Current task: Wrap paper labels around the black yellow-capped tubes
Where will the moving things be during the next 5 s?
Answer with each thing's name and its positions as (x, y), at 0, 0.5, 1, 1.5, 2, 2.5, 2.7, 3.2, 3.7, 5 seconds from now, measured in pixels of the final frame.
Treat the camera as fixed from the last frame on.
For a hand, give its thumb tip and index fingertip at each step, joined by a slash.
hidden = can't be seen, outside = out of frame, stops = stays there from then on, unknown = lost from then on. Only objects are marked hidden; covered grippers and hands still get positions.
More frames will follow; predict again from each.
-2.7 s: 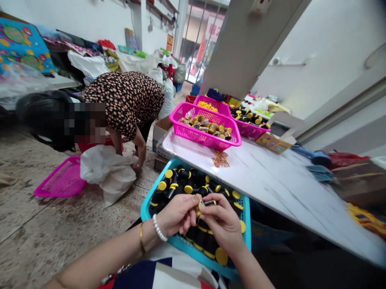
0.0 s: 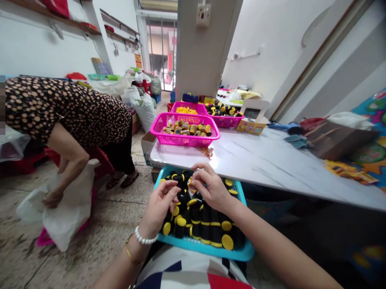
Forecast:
colorful paper label: (192, 187) (186, 198) (191, 197) (185, 198) (174, 205) (161, 199) (165, 197) (163, 198) (159, 195) (173, 201)
left hand: (178, 188)/(178, 185) (186, 197)/(185, 204) (179, 195)/(177, 193) (181, 200)/(184, 200) (174, 199)/(175, 204) (160, 197)/(161, 204) (163, 195)/(164, 198) (161, 197)/(161, 198) (157, 193)/(157, 195) (184, 203)/(183, 200)
right hand: (195, 180)/(193, 183) (191, 193)/(190, 189) (192, 192)/(192, 200) (188, 199)/(191, 211) (183, 185)/(186, 195) (196, 146)/(198, 152) (187, 185)/(186, 180) (182, 183)/(183, 177) (176, 188)/(169, 184) (183, 210)/(176, 200)

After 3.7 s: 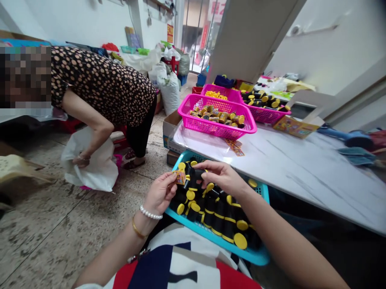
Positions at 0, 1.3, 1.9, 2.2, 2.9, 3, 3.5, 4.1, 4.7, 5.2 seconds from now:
colorful paper label: (180, 177) (194, 186) (200, 183) (204, 188) (206, 189) (207, 194) hidden hidden hidden hidden
black yellow-capped tube: hidden (197, 188) (202, 184) (206, 189) (206, 191) (207, 196) hidden hidden hidden hidden
left hand: (179, 174)/(177, 176) (206, 191)/(204, 187) (209, 186)/(208, 180) (205, 181)/(204, 188) (206, 183)/(206, 194) (206, 182)/(207, 195) (200, 187)/(200, 182) (202, 192)/(201, 190) (213, 209)/(211, 196) (188, 170)/(190, 172)
right hand: (201, 174)/(192, 168) (203, 197)/(198, 186) (208, 189)/(205, 178) (210, 190)/(208, 184) (211, 194)/(210, 191) (210, 197)/(207, 194) (234, 126)/(243, 106) (206, 190)/(200, 180) (218, 202)/(217, 190) (222, 198)/(217, 189)

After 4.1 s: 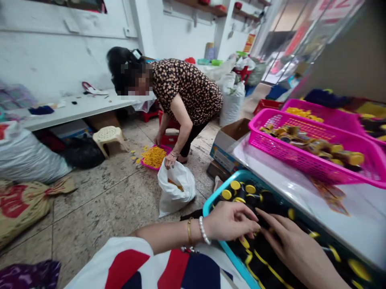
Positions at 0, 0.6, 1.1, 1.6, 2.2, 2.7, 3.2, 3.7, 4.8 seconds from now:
colorful paper label: hidden hidden hidden (336, 200) (355, 211) (292, 235) (277, 238) (273, 229) (254, 212)
left hand: (267, 230)/(261, 226) (277, 260)/(273, 240) (250, 194)/(251, 197) (272, 224)/(268, 229) (273, 219)/(272, 224) (271, 223)/(276, 230) (272, 229)/(272, 232) (269, 227)/(259, 220) (254, 209)/(248, 210)
right hand: (264, 228)/(257, 210) (284, 255)/(282, 237) (293, 254)/(285, 237) (338, 201)/(338, 201) (350, 210)/(352, 213) (303, 240)/(297, 244) (286, 244)/(273, 254) (284, 240)/(270, 239) (255, 258)/(248, 243)

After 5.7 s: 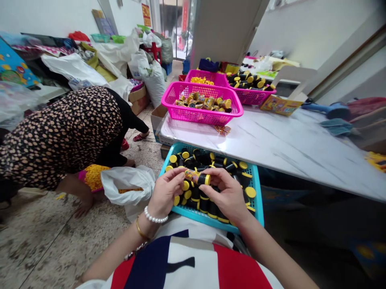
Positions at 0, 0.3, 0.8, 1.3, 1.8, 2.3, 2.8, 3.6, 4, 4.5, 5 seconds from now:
colorful paper label: (192, 176) (191, 180) (200, 181) (205, 191) (205, 188) (213, 150) hidden hidden hidden hidden hidden
black yellow-capped tube: (201, 179) (195, 181) (201, 182) (205, 192) (205, 189) (212, 150) hidden hidden hidden hidden hidden
colorful paper label: hidden hidden hidden hidden hidden hidden (225, 130) (209, 145) (200, 175) (206, 176) (203, 178)
left hand: (186, 173)/(186, 169) (198, 183)/(198, 176) (206, 183)/(207, 176) (202, 178)/(205, 185) (202, 175)/(206, 185) (197, 173)/(205, 177) (191, 181)/(191, 183) (192, 171)/(194, 172) (197, 173)/(196, 178) (195, 177)/(200, 180) (194, 177)/(194, 178)
right hand: (200, 186)/(203, 175) (201, 187)/(199, 173) (209, 189)/(207, 178) (210, 191)/(208, 185) (211, 188)/(209, 185) (213, 147)/(209, 143) (228, 133)/(226, 134) (216, 144)/(213, 144) (204, 176)/(202, 167) (211, 170)/(210, 185) (209, 175)/(208, 185)

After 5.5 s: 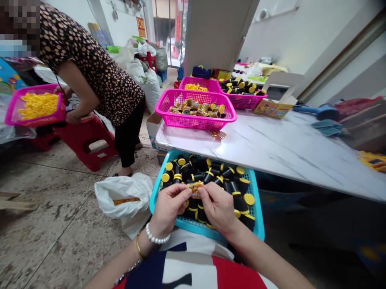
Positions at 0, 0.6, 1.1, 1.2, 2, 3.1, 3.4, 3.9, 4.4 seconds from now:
colorful paper label: (195, 189) (195, 189) (189, 189) (186, 189) (188, 179) (213, 188) (226, 196) (221, 192) (226, 193)
black yellow-capped tube: hidden hidden hidden hidden hidden (224, 189) (230, 197) (223, 192) (228, 194)
left hand: (192, 188)/(191, 188) (190, 186)/(191, 188) (188, 190)/(185, 192) (185, 187)/(182, 191) (189, 180)/(188, 181) (207, 184)/(205, 186) (231, 197)/(225, 184) (232, 191)/(226, 183) (226, 188)/(220, 191)
right hand: (201, 189)/(200, 198) (199, 188)/(200, 199) (193, 194)/(195, 202) (198, 191)/(198, 196) (233, 173)/(229, 168) (227, 193)/(227, 184) (235, 205)/(237, 190) (227, 198)/(228, 186) (232, 204)/(229, 185)

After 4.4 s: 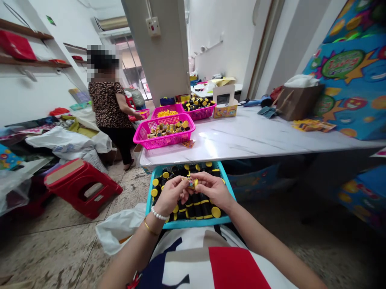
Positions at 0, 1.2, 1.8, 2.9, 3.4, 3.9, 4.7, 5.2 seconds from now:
colorful paper label: (192, 184) (191, 188) (187, 191) hidden hidden hidden hidden hidden
black yellow-capped tube: (193, 184) (192, 188) (187, 191) hidden hidden hidden hidden hidden
left hand: (189, 180)/(191, 185) (191, 184)/(193, 186) (183, 184)/(185, 193) (181, 203)/(186, 205) (177, 195)/(183, 199) (168, 135)/(168, 136) (167, 130)/(167, 130) (166, 130)/(166, 129)
right hand: (195, 189)/(193, 177) (195, 190)/(195, 183) (191, 190)/(188, 184) (183, 136)/(184, 139) (187, 143)/(192, 143) (189, 143)/(191, 141) (188, 145)/(193, 143) (187, 141)/(189, 139)

